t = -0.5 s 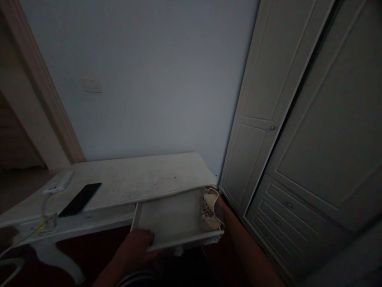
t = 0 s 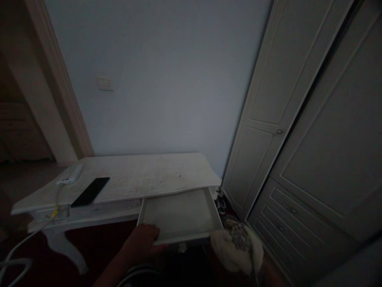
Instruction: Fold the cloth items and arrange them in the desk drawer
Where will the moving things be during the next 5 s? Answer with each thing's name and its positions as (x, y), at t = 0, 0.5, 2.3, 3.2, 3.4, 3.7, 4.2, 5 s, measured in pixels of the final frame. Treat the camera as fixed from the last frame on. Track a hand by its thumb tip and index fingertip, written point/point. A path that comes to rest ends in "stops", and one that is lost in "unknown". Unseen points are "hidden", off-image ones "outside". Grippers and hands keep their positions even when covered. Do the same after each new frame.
gray and cream cloth: hidden (187, 239) (180, 237) (172, 239) (174, 238) (201, 237) (176, 237) (178, 236)

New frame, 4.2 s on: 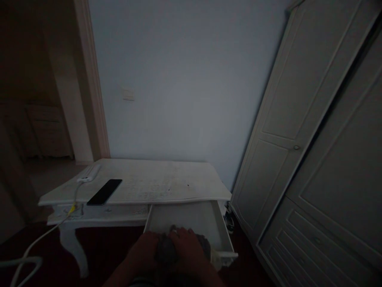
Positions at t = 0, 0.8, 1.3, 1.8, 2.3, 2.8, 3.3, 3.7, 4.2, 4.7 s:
gray and cream cloth: (180, 251) (183, 250) (208, 251) (181, 251) (209, 251) (182, 249) (210, 252) (188, 248) (207, 251) (186, 249)
left hand: (165, 260)/(160, 254) (168, 260)/(161, 255) (169, 260)/(162, 253) (165, 261)/(160, 257) (168, 259)/(161, 253) (168, 262)/(159, 258) (169, 259)/(162, 252) (170, 261)/(162, 257) (168, 260)/(163, 253) (171, 260)/(167, 259)
right hand: (165, 278)/(167, 239) (167, 277)/(169, 238) (196, 273)/(198, 233) (160, 282)/(166, 238) (198, 270)/(201, 232) (163, 278)/(166, 237) (195, 270)/(198, 236) (165, 270)/(170, 239) (194, 271)/(195, 237) (165, 272)/(167, 238)

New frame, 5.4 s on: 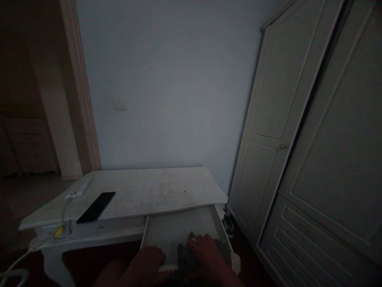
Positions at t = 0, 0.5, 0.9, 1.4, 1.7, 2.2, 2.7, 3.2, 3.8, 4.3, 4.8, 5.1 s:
gray and cream cloth: (202, 259) (198, 260) (195, 259) (195, 261) (210, 259) (188, 261) (213, 259) (187, 262) (208, 257) (183, 261) (204, 258) (186, 260)
left hand: (169, 272)/(164, 269) (168, 273)/(159, 267) (168, 272)/(161, 268) (167, 271)/(159, 267) (169, 272)/(160, 267) (162, 252)/(166, 238) (168, 253)/(164, 260) (161, 249)/(168, 244) (166, 249)/(164, 259) (165, 248)/(165, 257) (169, 248)/(163, 260) (165, 249)/(164, 258)
right hand: (186, 286)/(186, 248) (187, 285)/(188, 245) outside/(181, 249) (181, 286)/(181, 247) (198, 270)/(199, 242) (155, 268)/(153, 246) (201, 258)/(200, 242) (161, 281)/(160, 249) (195, 268)/(194, 244) (171, 286)/(171, 249) (191, 274)/(189, 245) (166, 283)/(166, 249)

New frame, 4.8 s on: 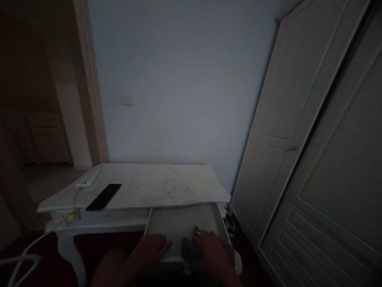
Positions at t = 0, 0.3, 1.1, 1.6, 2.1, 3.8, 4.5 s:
gray and cream cloth: (204, 254) (186, 254) (186, 254) (201, 260) (182, 254) (185, 256) (187, 256)
left hand: (170, 241)/(164, 251) (166, 241)/(166, 250) (166, 243)/(164, 251) (165, 244)/(164, 251) (161, 250)/(163, 249) unknown
right hand: (191, 267)/(190, 240) (166, 273)/(167, 241) (169, 272)/(171, 243) (191, 269)/(190, 240) (160, 280)/(163, 244) (164, 277)/(166, 242) (168, 266)/(171, 238)

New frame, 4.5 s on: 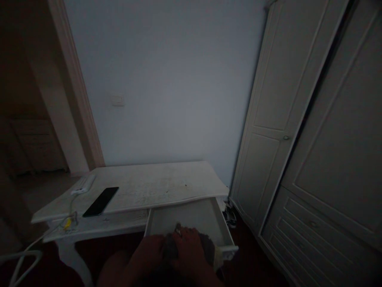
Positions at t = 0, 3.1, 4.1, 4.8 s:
gray and cream cloth: (189, 251) (199, 248) (192, 245) (173, 244)
left hand: (165, 244)/(165, 249) (202, 268)/(205, 235) (187, 255)/(196, 245) (169, 247)/(170, 228)
right hand: (170, 264)/(172, 236) (212, 258)/(207, 249) (213, 256)/(210, 248) (215, 256)/(217, 244)

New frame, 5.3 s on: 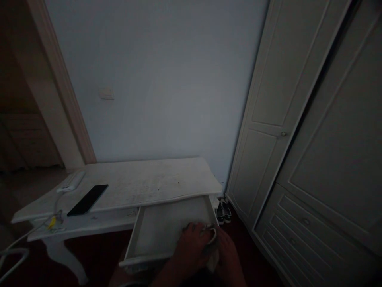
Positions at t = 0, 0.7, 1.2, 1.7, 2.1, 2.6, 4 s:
gray and cream cloth: (207, 244) (186, 236) (181, 236) (174, 237) (194, 235) (154, 234) (168, 245)
left hand: (210, 254)/(214, 232) (186, 246)/(190, 224) (171, 246)/(177, 225) (172, 244)/(177, 222) (194, 252)/(199, 228) (142, 237)/(149, 218) (162, 264)/(172, 239)
right hand: (210, 250)/(209, 232) (205, 253)/(207, 239) (204, 254)/(208, 241) (203, 253)/(208, 245) (204, 253)/(207, 240) (202, 253)/(209, 244) (206, 254)/(207, 233)

